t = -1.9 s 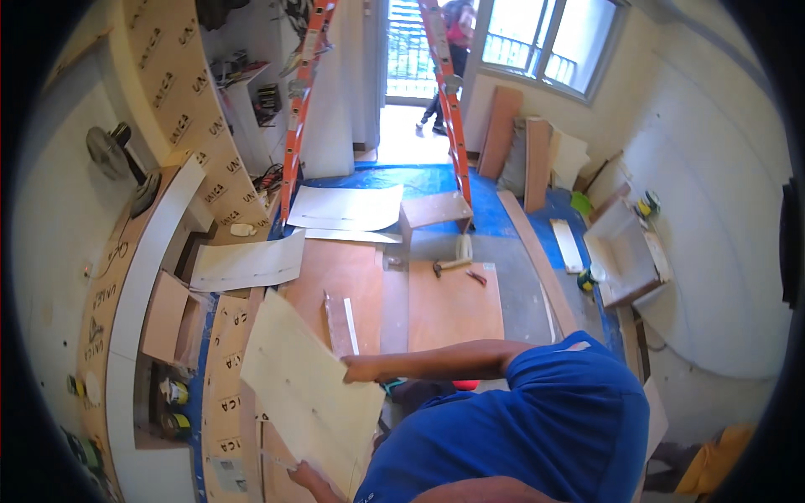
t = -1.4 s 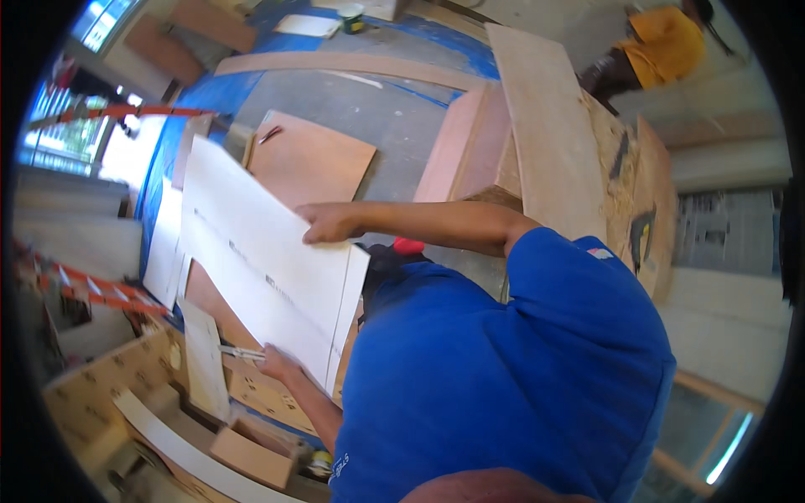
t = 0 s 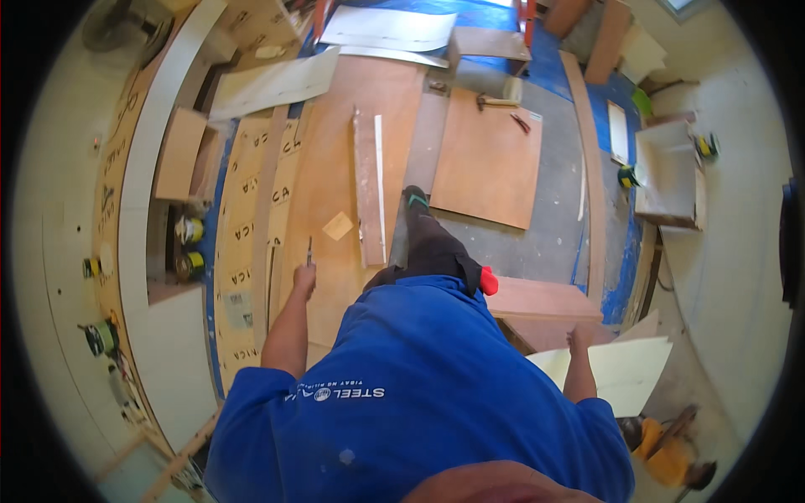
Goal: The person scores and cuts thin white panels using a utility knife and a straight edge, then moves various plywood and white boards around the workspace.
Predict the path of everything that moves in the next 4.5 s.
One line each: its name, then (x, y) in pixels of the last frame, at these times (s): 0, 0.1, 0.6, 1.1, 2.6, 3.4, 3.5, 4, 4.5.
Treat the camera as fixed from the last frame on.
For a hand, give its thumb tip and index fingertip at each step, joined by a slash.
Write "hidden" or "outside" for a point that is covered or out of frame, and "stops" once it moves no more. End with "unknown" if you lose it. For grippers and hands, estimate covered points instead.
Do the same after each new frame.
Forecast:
long white laminate sheet: (387, 28) (387, 28) (387, 28) (387, 28) (391, 10) outside outside (596, 0) (599, 15)
metal cutting snips: (309, 254) (309, 284) (310, 190) (336, 196) (339, 128) outside outside hidden outside
left hand: (322, 261)/(322, 276) (310, 283)/(314, 298) (309, 189)/(320, 200) (335, 192)/(338, 208) (343, 132)/(345, 135) outside outside outside outside
right hand: (584, 325)/(582, 328) (547, 286)/(546, 290) (522, 175)/(521, 172) (543, 202)/(542, 202) (431, 19)/(433, 23) outside outside (530, 105)/(537, 112) (571, 119)/(567, 123)

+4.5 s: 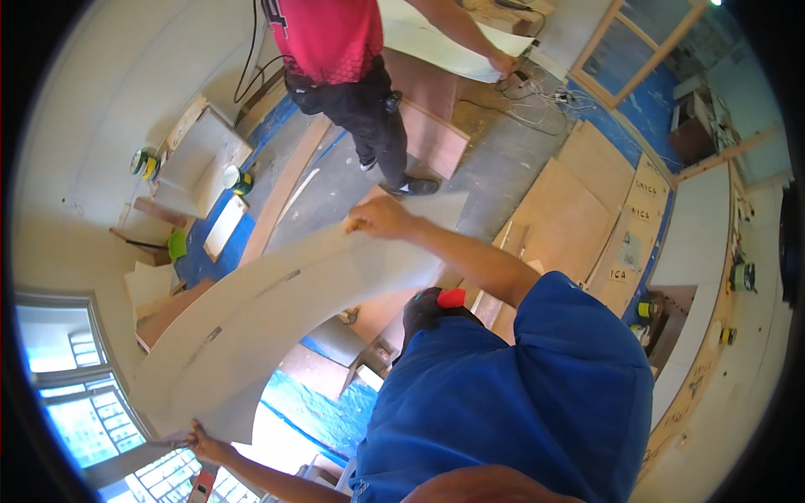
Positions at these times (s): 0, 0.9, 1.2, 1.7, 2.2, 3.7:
long white laminate sheet: (270, 308) (666, 177) (652, 141) (644, 120) (646, 117) (511, 6)
metal cutting snips: (172, 443) (314, 368) (317, 381) (328, 396) (327, 398) (358, 362)
left hand: (191, 419)/(197, 434) (330, 372)/(327, 375) (333, 385)/(331, 389) (347, 402)/(347, 405) (347, 403)/(347, 406) (368, 372)/(366, 375)
right hand: (353, 227)/(358, 226) (680, 85)/(684, 77) (691, 64)/(690, 60) (688, 27)/(685, 26) (691, 33)/(686, 25) outside

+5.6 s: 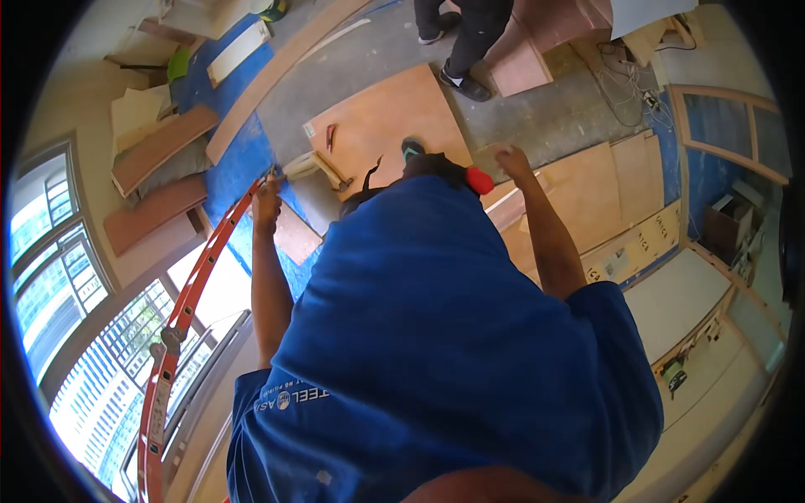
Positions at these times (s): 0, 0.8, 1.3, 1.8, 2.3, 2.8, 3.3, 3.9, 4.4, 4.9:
metal cutting snips: (272, 177) (349, 84) (499, 106) (541, 99) (540, 78) (546, 101) (552, 127) (570, 125) (604, 143) (624, 154)
left hand: (272, 175)/(280, 191) (365, 89)/(341, 93) (495, 115)/(477, 101) (535, 105)/(521, 91) (547, 74)/(536, 67) (519, 73)/(505, 79) (555, 125)/(554, 137) (570, 121)/(574, 131) (605, 139)/(611, 152) (622, 148)/(628, 162)
right hand: (494, 153)/(493, 156) (456, 246)/(454, 250) (457, 261)/(456, 260) (490, 248)/(486, 245) (573, 230)/(569, 227) (630, 170)/(626, 171) unknown

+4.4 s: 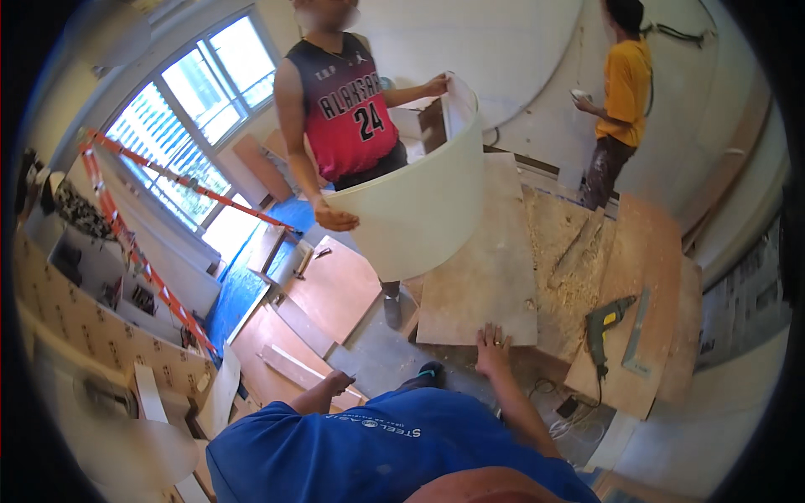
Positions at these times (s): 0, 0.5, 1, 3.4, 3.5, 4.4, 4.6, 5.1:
metal cutting snips: (348, 376) (355, 403) (362, 384) hidden (369, 364) (375, 339) (397, 324) (415, 330)
plywood board with a hole: (484, 264) (484, 264) (484, 264) (484, 264) (484, 264) (469, 244) (479, 246) (486, 252)
left hand: (354, 377)/(345, 386) (359, 397)/(352, 411) (367, 383)/(359, 393) (392, 385)/(382, 380) (378, 363)/(387, 368) (386, 342)/(394, 343) (406, 327)/(416, 327) (424, 337)/(430, 342)
right hand: (475, 355)/(480, 325) (486, 355)/(487, 347) (506, 425)/(505, 424) (506, 351)/(525, 332) (506, 353)/(522, 332) (523, 326)/(535, 321) (529, 327)/(538, 329) (536, 275)/(546, 277)

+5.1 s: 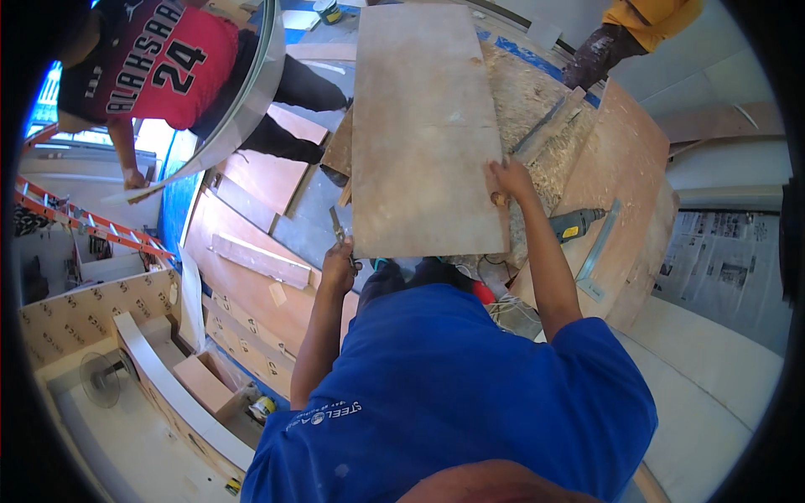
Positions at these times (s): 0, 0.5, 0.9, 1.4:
metal cutting snips: (338, 228) (346, 223) (319, 250) (262, 326)
plywood board with a hole: (425, 132) (418, 151) (398, 173) (290, 272)
left hand: (348, 237)/(357, 239) (358, 232)/(363, 234) (331, 252)/(337, 252) (277, 332)/(285, 329)
right hand: (491, 161)/(504, 163) (490, 106)/(477, 114) (465, 89)/(458, 85) (286, 183)/(292, 171)

